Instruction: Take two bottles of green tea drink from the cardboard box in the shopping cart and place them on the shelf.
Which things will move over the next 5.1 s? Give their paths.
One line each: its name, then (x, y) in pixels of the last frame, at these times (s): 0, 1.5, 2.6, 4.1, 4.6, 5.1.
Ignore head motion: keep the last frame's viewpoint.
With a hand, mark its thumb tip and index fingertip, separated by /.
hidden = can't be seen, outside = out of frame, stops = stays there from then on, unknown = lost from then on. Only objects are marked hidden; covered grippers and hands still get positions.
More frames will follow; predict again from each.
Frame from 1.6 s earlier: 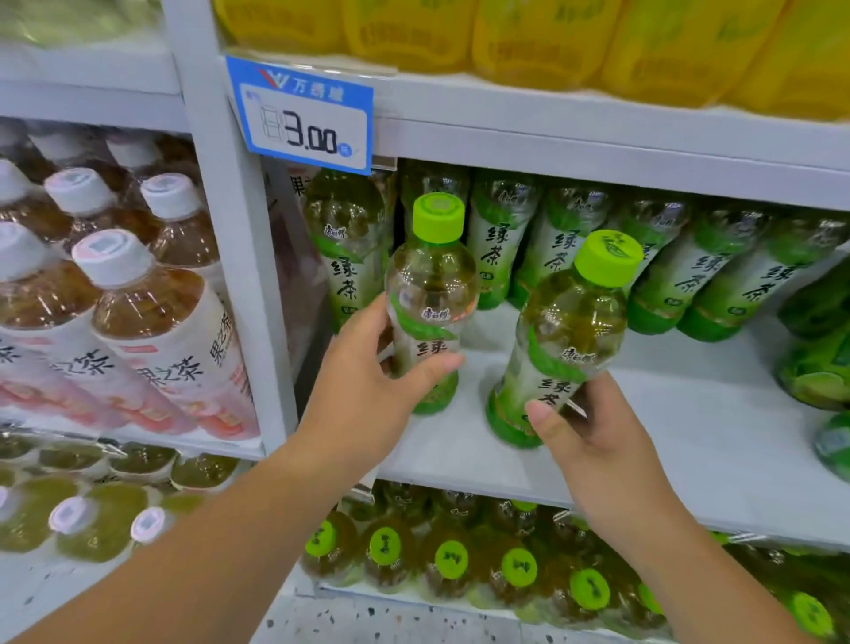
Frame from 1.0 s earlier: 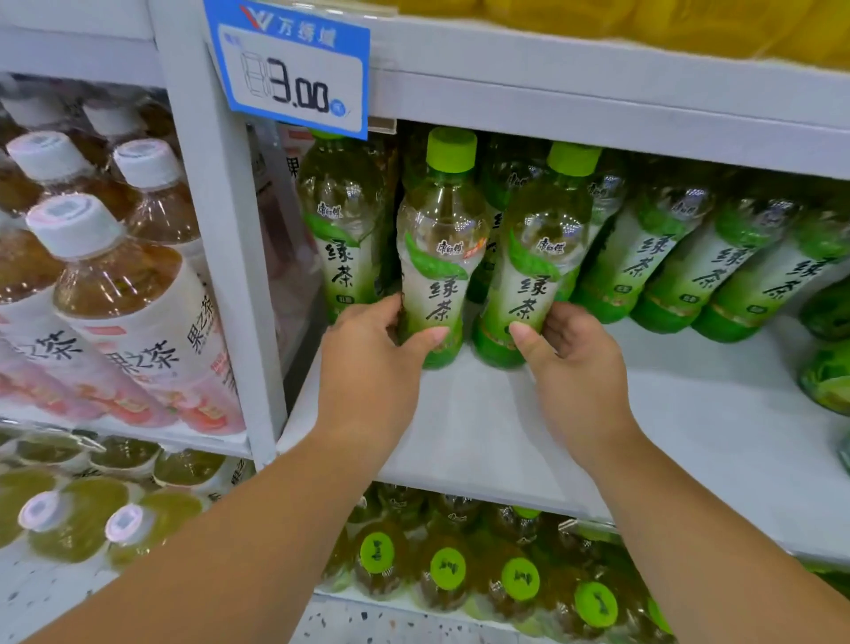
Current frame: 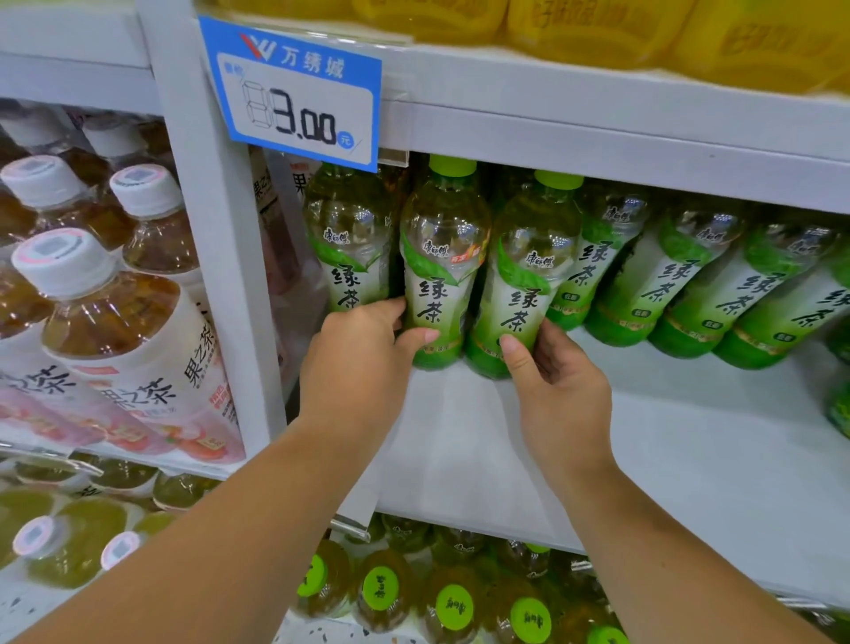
green tea bottle: (441, 259) (449, 287) stops
green tea bottle: (527, 275) (537, 290) stops
left hand: (432, 320)/(423, 315) (437, 639)/(416, 523) unknown
right hand: (506, 341)/(521, 305) outside/(670, 610) unknown

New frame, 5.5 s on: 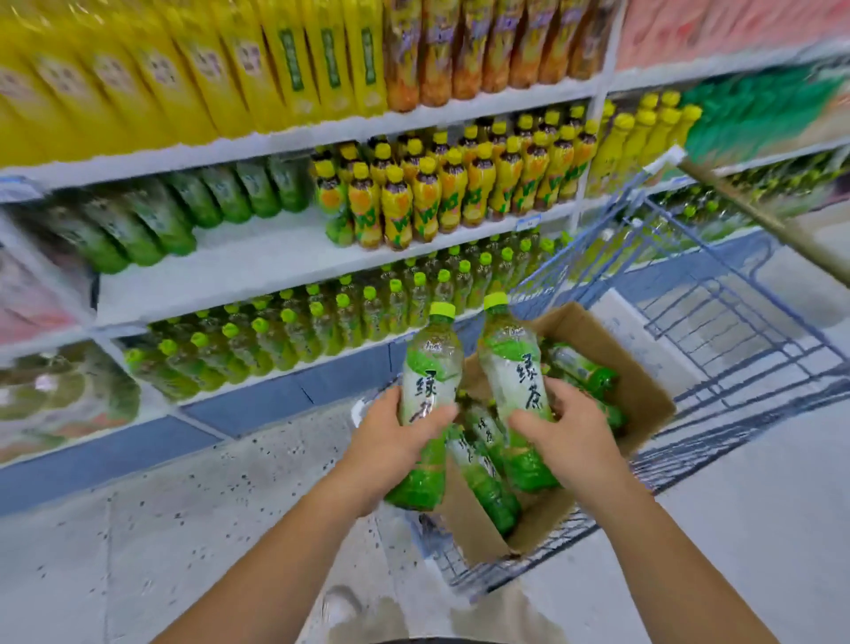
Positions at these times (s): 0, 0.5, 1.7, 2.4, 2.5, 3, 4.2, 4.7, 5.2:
green tea bottle: (428, 402) (59, 365) (171, 242) (185, 221) (189, 221) (194, 205) (190, 197) (190, 198) (195, 211)
green tea bottle: (517, 392) (224, 316) (233, 239) (242, 221) (243, 221) (235, 200) (227, 193) (227, 194) (229, 204)
left hand: (444, 398)/(434, 388) (127, 351)/(115, 345) (197, 256)/(182, 249) (212, 242)/(192, 227) (214, 253)/(195, 235) (215, 243)/(207, 239) (207, 231)/(199, 236) (202, 233)/(191, 228) (204, 243)/(196, 240)
right hand: (502, 417)/(510, 386) (248, 343)/(266, 292) (241, 266)/(246, 245) (244, 256)/(253, 229) (249, 261)/(256, 235) (247, 242)/(248, 222) (238, 232)/(241, 216) (236, 232)/(242, 216) (243, 240)/(253, 232)

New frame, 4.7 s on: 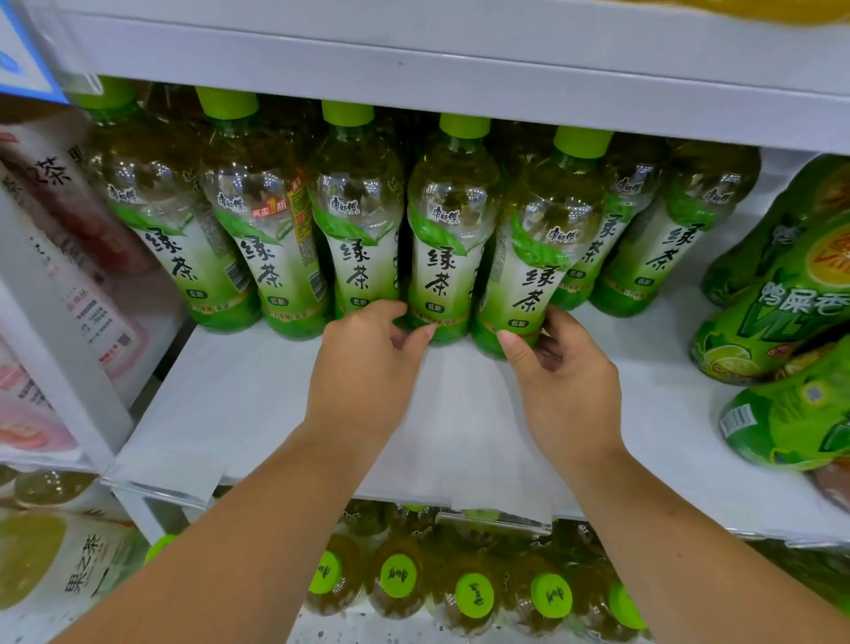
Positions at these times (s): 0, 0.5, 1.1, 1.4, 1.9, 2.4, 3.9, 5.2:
green tea bottle: (449, 228) (449, 255) stops
green tea bottle: (542, 246) (536, 266) stops
left hand: (431, 314)/(407, 290) (441, 355)/(413, 328) unknown
right hand: (504, 333)/(526, 298) (530, 372)/(542, 347) unknown

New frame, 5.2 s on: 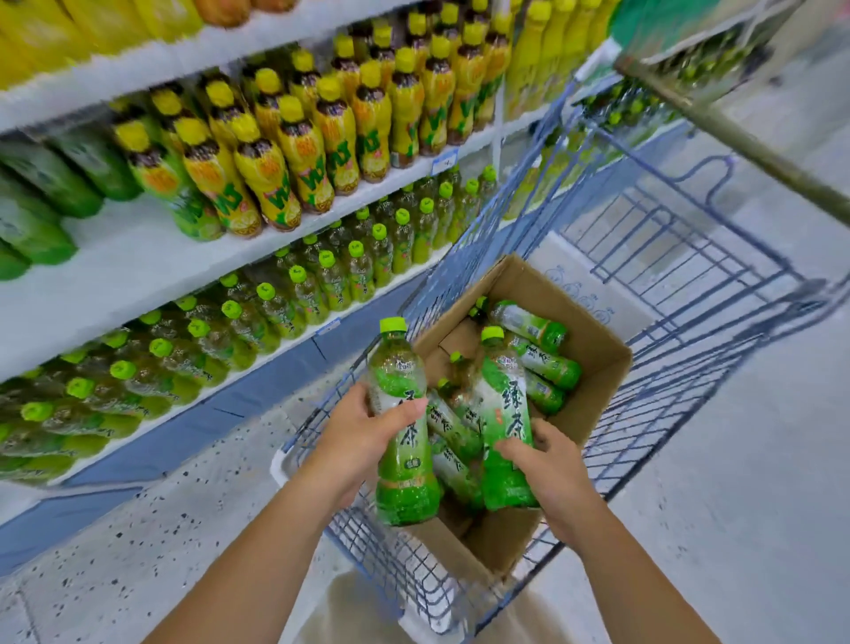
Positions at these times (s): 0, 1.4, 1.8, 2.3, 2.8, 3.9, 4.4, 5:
green tea bottle: (401, 422) outside outside outside outside (19, 186) stops
green tea bottle: (503, 418) outside outside (73, 217) (80, 213) (98, 161) stops
left hand: (425, 403)/(409, 384) outside outside (46, 251)/(9, 226) (66, 239)/(29, 212) (84, 219)/(76, 249) (83, 214)/(77, 240) (73, 218)/(74, 239)
right hand: (494, 442)/(499, 431) (8, 484)/(49, 410) (41, 343)/(37, 295) (109, 257)/(106, 220) (111, 257)/(121, 218) (131, 212)/(148, 195) (128, 208)/(147, 183) (128, 211)/(150, 185)

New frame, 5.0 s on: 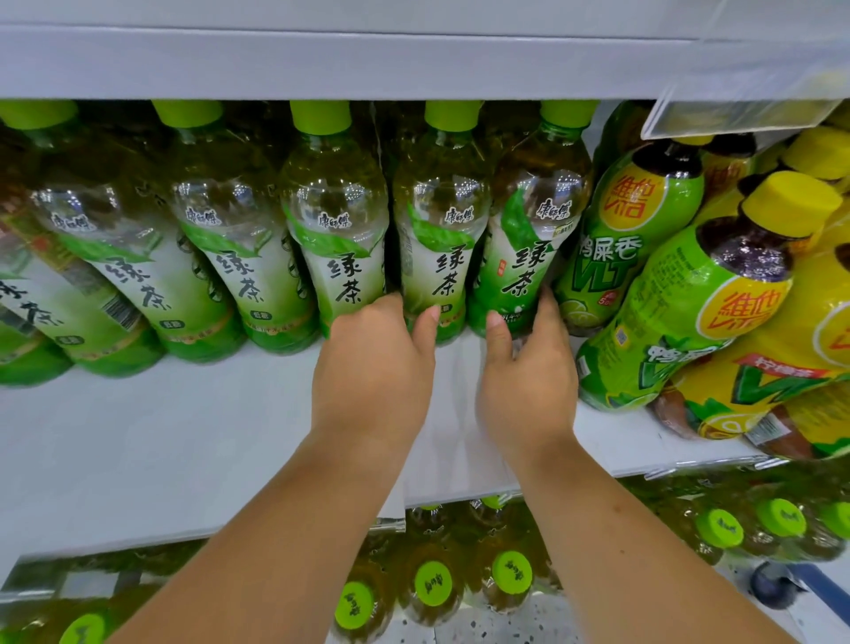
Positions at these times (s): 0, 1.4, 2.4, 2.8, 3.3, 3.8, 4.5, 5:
green tea bottle: (441, 223) (437, 263) stops
green tea bottle: (531, 223) (520, 258) stops
left hand: (433, 302)/(412, 336) (448, 643)/(417, 526) unknown
right hand: (496, 313)/(537, 280) (574, 615)/(606, 526) unknown

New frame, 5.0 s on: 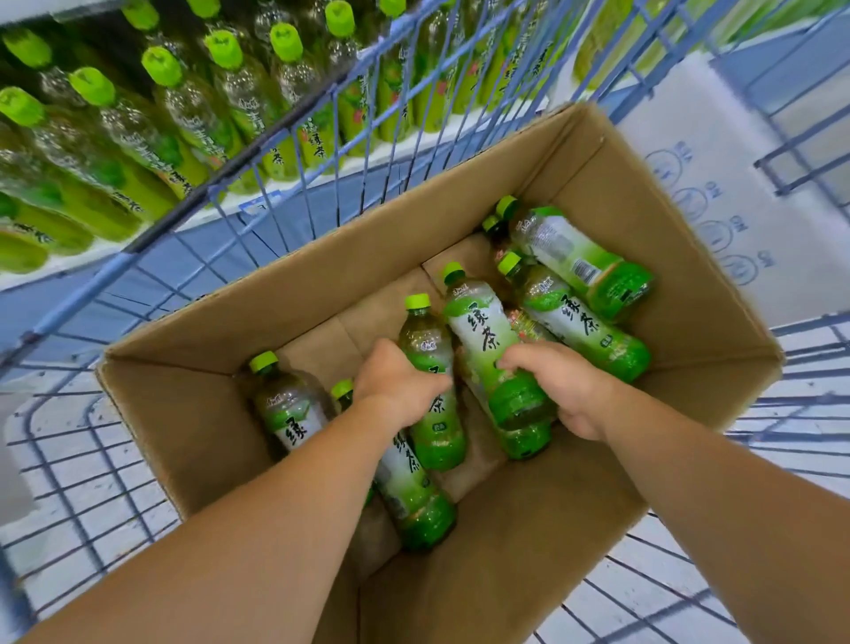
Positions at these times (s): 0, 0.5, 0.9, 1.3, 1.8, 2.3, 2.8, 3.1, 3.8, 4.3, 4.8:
green tea bottle: (430, 382) (370, 399) outside hidden hidden hidden hidden outside outside outside outside
green tea bottle: (491, 348) (536, 362) hidden hidden hidden hidden outside outside outside outside outside
left hand: (455, 377)/(421, 371) (400, 392)/(370, 342) outside unknown
right hand: (489, 364)/(488, 363) (525, 410)/(514, 389) unknown

